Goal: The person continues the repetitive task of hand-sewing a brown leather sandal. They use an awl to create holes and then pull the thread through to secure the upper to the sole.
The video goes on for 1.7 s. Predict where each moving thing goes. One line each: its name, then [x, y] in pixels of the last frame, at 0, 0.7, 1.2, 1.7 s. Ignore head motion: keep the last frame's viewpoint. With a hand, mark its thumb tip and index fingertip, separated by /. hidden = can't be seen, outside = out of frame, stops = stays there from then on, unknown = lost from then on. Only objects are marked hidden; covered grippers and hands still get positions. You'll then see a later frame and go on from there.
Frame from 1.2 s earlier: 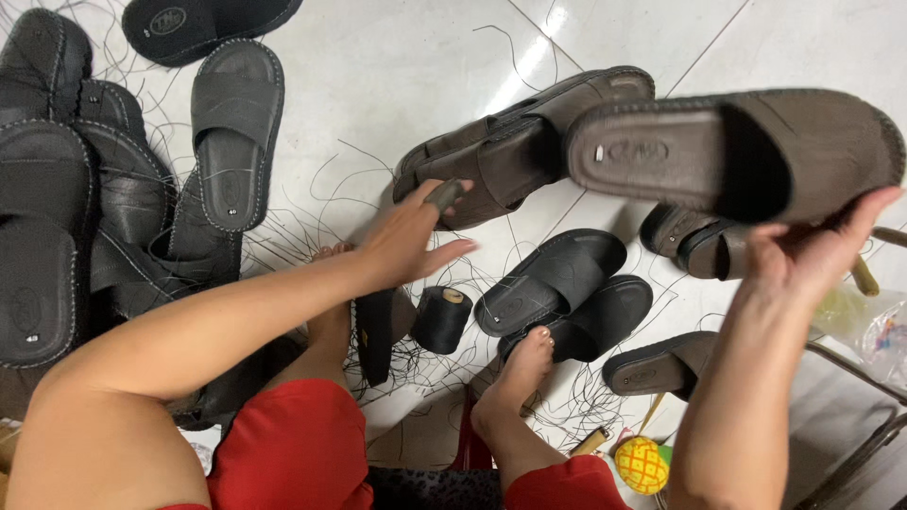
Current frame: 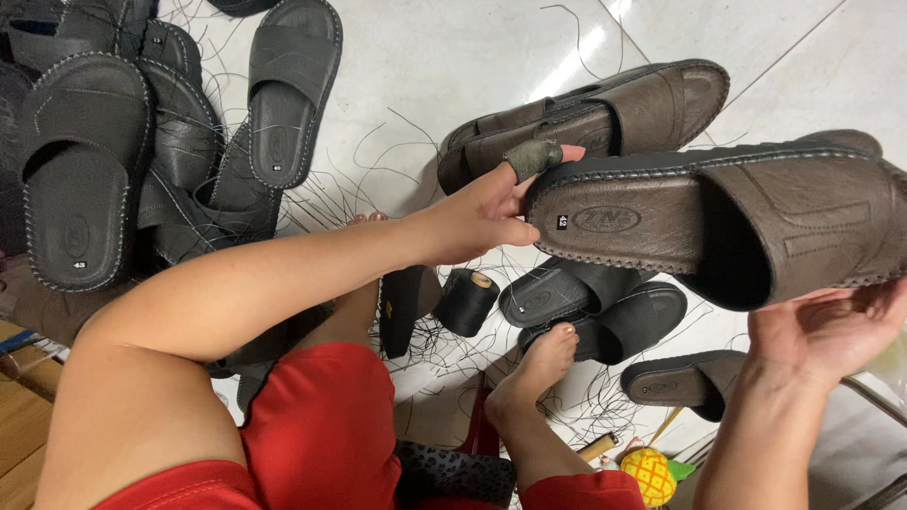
brown leather slide sandal: [720, 224] [710, 219] [739, 123] [711, 152]
left hand: [539, 243]/[581, 162] [527, 240]/[574, 160] [569, 72]/[558, 75] [524, 168]/[548, 100]
right hand: [896, 264]/[886, 212] [882, 262]/[869, 215] [889, 256]/[874, 205] outside/[862, 223]

